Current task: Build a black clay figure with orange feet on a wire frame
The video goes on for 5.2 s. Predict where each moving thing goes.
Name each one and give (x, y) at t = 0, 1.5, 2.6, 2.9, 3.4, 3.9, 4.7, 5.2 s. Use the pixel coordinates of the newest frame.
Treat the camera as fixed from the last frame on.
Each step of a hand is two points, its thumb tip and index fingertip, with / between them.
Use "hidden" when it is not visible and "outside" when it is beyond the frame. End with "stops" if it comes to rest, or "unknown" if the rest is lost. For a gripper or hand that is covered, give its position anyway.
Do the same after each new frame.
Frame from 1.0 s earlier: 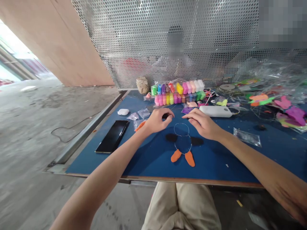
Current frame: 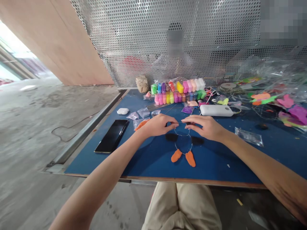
wire figure with black clay wings and orange feet: (183, 142) (180, 123) (180, 121) (182, 125) (183, 125) (186, 122) (188, 120) (182, 125)
left hand: (177, 125)/(179, 127) (173, 103)/(173, 107) (177, 108)/(178, 104) (179, 113)/(180, 107) (178, 114)/(187, 103) (178, 110)/(195, 105) (189, 119)/(199, 109) (160, 95)/(163, 102)
right hand: (189, 127)/(181, 122) (202, 107)/(196, 104) (193, 118)/(194, 112) (191, 122)/(190, 117) (191, 122)/(188, 116) (192, 123)/(188, 117) (192, 124)/(191, 122) (215, 99)/(209, 95)

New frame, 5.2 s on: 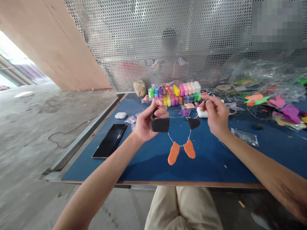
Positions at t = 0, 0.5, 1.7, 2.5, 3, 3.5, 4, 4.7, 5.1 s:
wire figure with black clay wings and orange feet: (178, 128) (172, 133) (174, 135) (173, 137) stops
lump of black clay: (153, 116) (156, 121) (157, 121) (156, 124) stops
left hand: (156, 99)/(159, 106) (163, 111)/(162, 115) (156, 105)/(165, 125) (159, 109)/(164, 133) (160, 111)/(166, 134) (160, 111)/(166, 134) (160, 111)/(167, 132) (161, 113)/(167, 134) (160, 114)/(168, 133)
right hand: (209, 102)/(204, 98) (198, 108)/(193, 106) (186, 119)/(184, 117) (180, 130)/(178, 126) (179, 130)/(177, 137) (182, 126)/(176, 129) (179, 136)/(178, 137) (182, 134)/(181, 142) (183, 132)/(175, 133)

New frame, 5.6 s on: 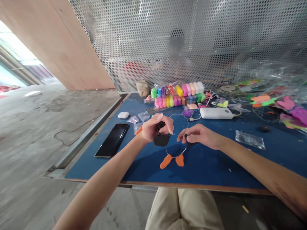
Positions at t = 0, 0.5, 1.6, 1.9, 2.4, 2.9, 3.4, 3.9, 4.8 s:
wire figure with black clay wings and orange feet: (176, 141) (174, 148) (175, 137) (175, 138) (176, 138) (176, 138) (176, 138) (176, 139) (195, 135)
lump of black clay: (161, 125) (160, 130) (156, 127) (156, 128) (157, 128) (157, 128) (157, 128) (159, 127) (163, 113)
left hand: (163, 114)/(170, 133) (166, 120)/(170, 140) (162, 116)/(167, 133) (164, 117)/(168, 134) (164, 118)/(168, 135) (165, 118)/(169, 135) (165, 119)/(169, 135) (166, 118)/(173, 131) (172, 118)/(169, 113)
right hand: (186, 138)/(183, 143) (189, 146)/(180, 156) (187, 127)/(180, 126) (182, 132)/(178, 132) (185, 126)/(178, 130) (184, 128)/(178, 130) (184, 127)/(177, 130) (182, 134)/(178, 136) (193, 125)/(196, 132)

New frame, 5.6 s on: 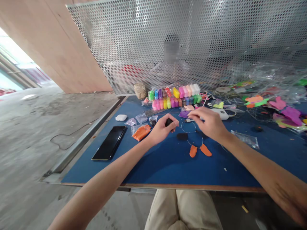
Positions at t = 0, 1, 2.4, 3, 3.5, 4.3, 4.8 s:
wire figure with black clay wings and orange feet: (194, 137) (195, 137) (181, 126) (181, 124) (182, 123) (183, 127) (184, 126)
lump of black clay: (169, 122) hidden hidden hidden (153, 123) stops
left hand: (179, 122)/(176, 125) (176, 129)/(176, 128) (175, 115)/(174, 121) (180, 121)/(178, 115) (182, 123)/(182, 117) (183, 126)/(185, 121) (179, 119)/(180, 117)
right hand: (192, 117)/(189, 116) (192, 122)/(195, 125) (195, 118)/(188, 116) (192, 122)/(189, 119) (186, 122)/(184, 119) (185, 124)/(184, 124) (193, 116)/(193, 105)

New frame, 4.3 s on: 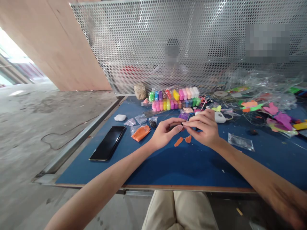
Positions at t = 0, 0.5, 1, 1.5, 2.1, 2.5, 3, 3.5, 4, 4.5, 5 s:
left hand: (184, 128)/(186, 123) (179, 120)/(181, 119) (178, 120)/(176, 123) (179, 122)/(178, 120) (179, 122)/(180, 125) (178, 122)/(180, 122) (179, 123)/(180, 124) (180, 123)/(181, 124) (183, 127)/(184, 126) (183, 126)/(184, 127) (180, 125)/(181, 127)
right hand: (185, 126)/(184, 125) (193, 119)/(193, 107) (191, 119)/(190, 123) (191, 120)/(189, 124) (188, 124)/(187, 122) (189, 123)/(189, 127) (190, 119)/(185, 121) (189, 123)/(189, 115) (190, 122)/(188, 119) (191, 122)/(189, 123) (193, 122)/(190, 121)

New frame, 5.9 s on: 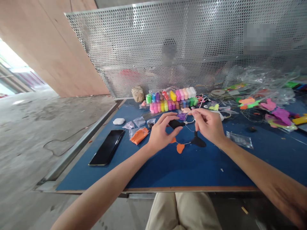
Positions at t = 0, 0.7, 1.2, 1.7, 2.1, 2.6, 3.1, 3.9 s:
wire figure with black clay wings and orange feet: (186, 134) (185, 129) (185, 135) (184, 136) (188, 143) (184, 140) (185, 140) (184, 143)
left hand: (182, 128)/(180, 120) (182, 129)/(182, 125) (186, 136)/(187, 131) (184, 131)/(183, 133) (165, 119)/(190, 129) (170, 125)/(187, 132) (184, 131)/(184, 132) (178, 133)/(181, 142)
right hand: (194, 113)/(187, 114) (191, 124)/(186, 119) (191, 128)/(186, 123) (192, 130)/(185, 124) (193, 118)/(187, 119) (192, 118)/(186, 118) (191, 120)/(185, 118) (189, 122)/(183, 122)

